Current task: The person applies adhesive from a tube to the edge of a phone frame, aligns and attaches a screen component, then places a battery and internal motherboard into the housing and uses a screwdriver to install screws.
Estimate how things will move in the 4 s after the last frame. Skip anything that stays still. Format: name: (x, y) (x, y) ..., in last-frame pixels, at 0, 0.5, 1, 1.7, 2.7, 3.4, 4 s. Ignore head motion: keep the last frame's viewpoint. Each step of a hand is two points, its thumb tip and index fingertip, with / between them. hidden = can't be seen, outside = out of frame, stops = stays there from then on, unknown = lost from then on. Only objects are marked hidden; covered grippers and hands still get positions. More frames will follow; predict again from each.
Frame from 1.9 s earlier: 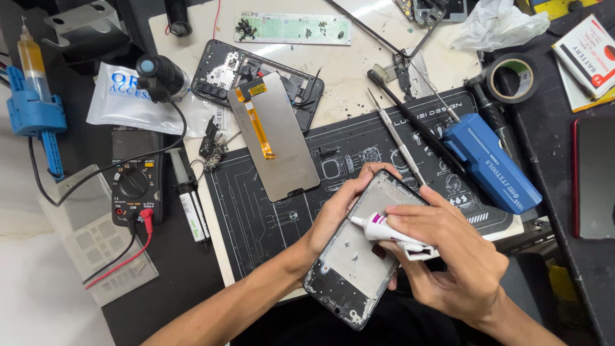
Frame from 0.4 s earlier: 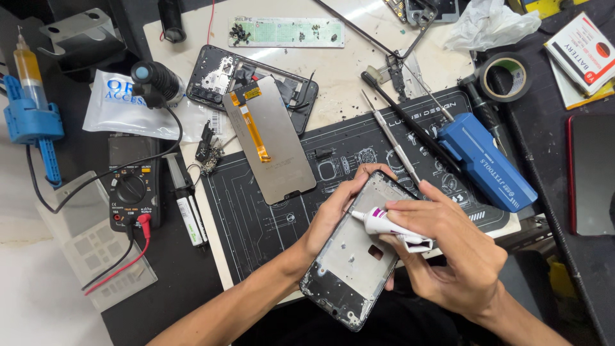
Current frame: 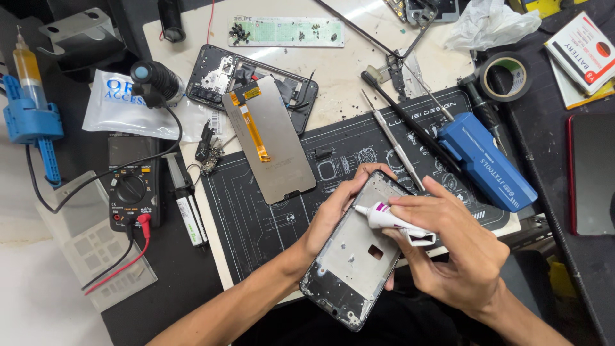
white and purple adhesive tube: (393, 222) (392, 222) (405, 208) (420, 194) (415, 193) stops
right hand: (391, 228)/(396, 206) (389, 230)/(395, 207) (401, 214)/(413, 193) (410, 200)/(426, 181) (408, 198)/(422, 181) stops

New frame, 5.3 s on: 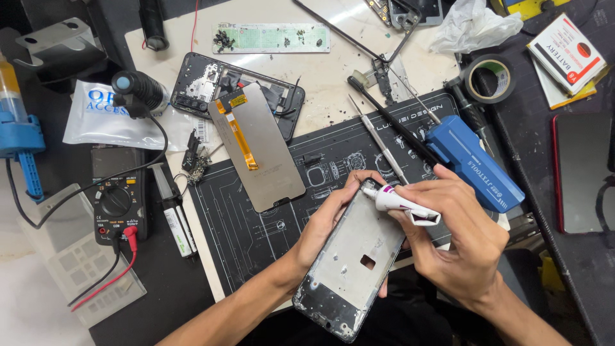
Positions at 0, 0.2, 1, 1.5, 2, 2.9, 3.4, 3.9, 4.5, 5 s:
white and purple adhesive tube: (400, 204) (400, 204) (397, 208) (396, 208) (396, 209) (394, 215) (392, 216) (393, 217) stops
right hand: (393, 212)/(404, 190) (394, 213)/(403, 191) (391, 216)/(402, 194) (389, 217)/(401, 193) (389, 218)/(401, 194) (388, 221)/(398, 201) (386, 224)/(395, 204) stops

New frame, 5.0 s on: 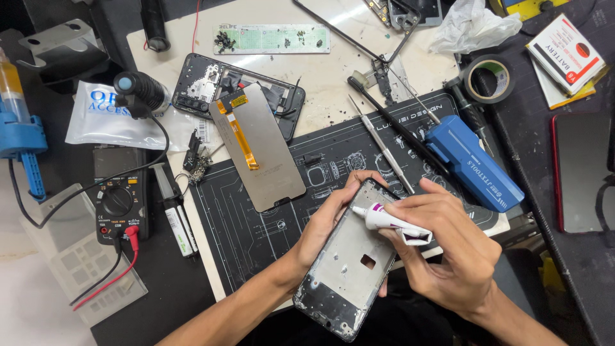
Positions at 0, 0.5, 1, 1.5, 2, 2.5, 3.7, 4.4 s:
phone frame with silver plate: (351, 259) (351, 259) (351, 259) (351, 259) (351, 259) (350, 258) (338, 218) (352, 221)
white and purple adhesive tube: (390, 221) (388, 225) (388, 227) (387, 229) (384, 234) (406, 221) outside (384, 250)
left hand: (354, 181)/(385, 188) (353, 182)/(385, 187) (352, 182)/(386, 188) (354, 184)/(386, 189) (352, 182)/(385, 188) (351, 183)/(382, 184) (435, 238)/(399, 221) (408, 278)/(409, 223)
right hand: (385, 228)/(393, 206) (383, 230)/(392, 210) (381, 233)/(390, 211) (380, 235)/(389, 213) (377, 241)/(385, 218) (403, 225)/(410, 206) outside (402, 262)/(394, 226)

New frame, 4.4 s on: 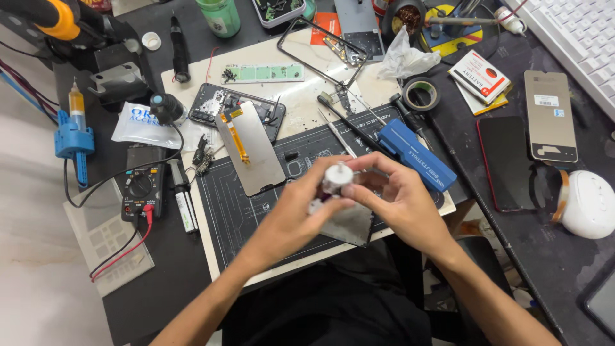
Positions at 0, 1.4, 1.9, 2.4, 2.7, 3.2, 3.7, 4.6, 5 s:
white and purple adhesive tube: (333, 185) (295, 215) (297, 222) (298, 223) (298, 218) (310, 200) (323, 175) (379, 86) (379, 86)
small black tube cap: (291, 156) (358, 184) (361, 199) (357, 201) (338, 204) hidden hidden hidden hidden
phone screen with orange flex cable: (250, 148) (250, 148) (250, 148) (250, 148) (250, 148) (250, 148) (250, 148) (245, 141) (240, 137)
left hand: (350, 202)/(349, 163) (298, 210)/(293, 156) (302, 216)/(294, 157) (303, 218)/(296, 158) (303, 215)/(297, 158) (311, 205)/(311, 156) (331, 181)/(328, 135) (237, 123)/(193, 90) (230, 111)/(224, 111)
right hand: (346, 192)/(342, 169) (341, 173)/(339, 165) (345, 185)/(342, 179) (342, 186)/(339, 179) (327, 196)/(323, 184) (321, 175)/(328, 190) (339, 162)/(345, 181) (388, 101)/(398, 101) (378, 108)/(384, 106)

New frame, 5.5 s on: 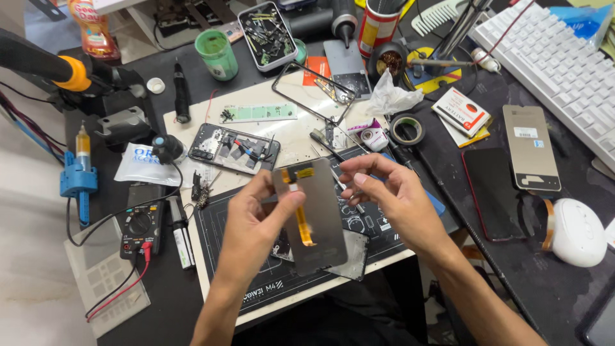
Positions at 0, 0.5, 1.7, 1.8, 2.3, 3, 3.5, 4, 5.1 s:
phone screen with orange flex cable: (310, 216) (334, 220) (386, 232) (396, 238) (398, 241) (393, 237) (386, 237) stops
white computer mouse: (578, 232) (578, 232) (578, 232) (578, 232) (586, 219) (580, 232) (554, 226) hidden (564, 228)
left hand: (299, 196)/(299, 191) (332, 203)/(323, 205) (386, 211)/(383, 210) (399, 216)/(393, 217) (397, 220)/(393, 217) (390, 216)/(386, 212) (381, 215)/(375, 213) (381, 215)/(373, 218) (377, 216)/(375, 209)
right hand: (359, 177)/(345, 173) (362, 177)/(362, 179) (486, 190)/(491, 202) (548, 205)/(554, 214) (561, 234)/(578, 215) (553, 234)/(577, 219) (536, 230)/(552, 220) (538, 229)/(555, 219) (546, 231)/(564, 218)

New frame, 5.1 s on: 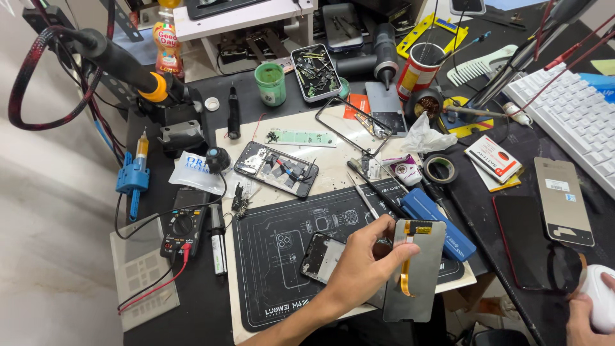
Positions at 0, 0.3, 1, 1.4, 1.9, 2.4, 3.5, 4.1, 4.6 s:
white computer mouse: (600, 296) (601, 298) (602, 299) (606, 298) outside outside (614, 302) (607, 296) outside
right hand: (580, 297)/(599, 285) (582, 301)/(601, 288) (581, 300)/(603, 290) (586, 298)/(599, 292) (599, 303)/outside (597, 305)/outside (588, 302)/(607, 299) (576, 296)/outside (590, 305)/outside

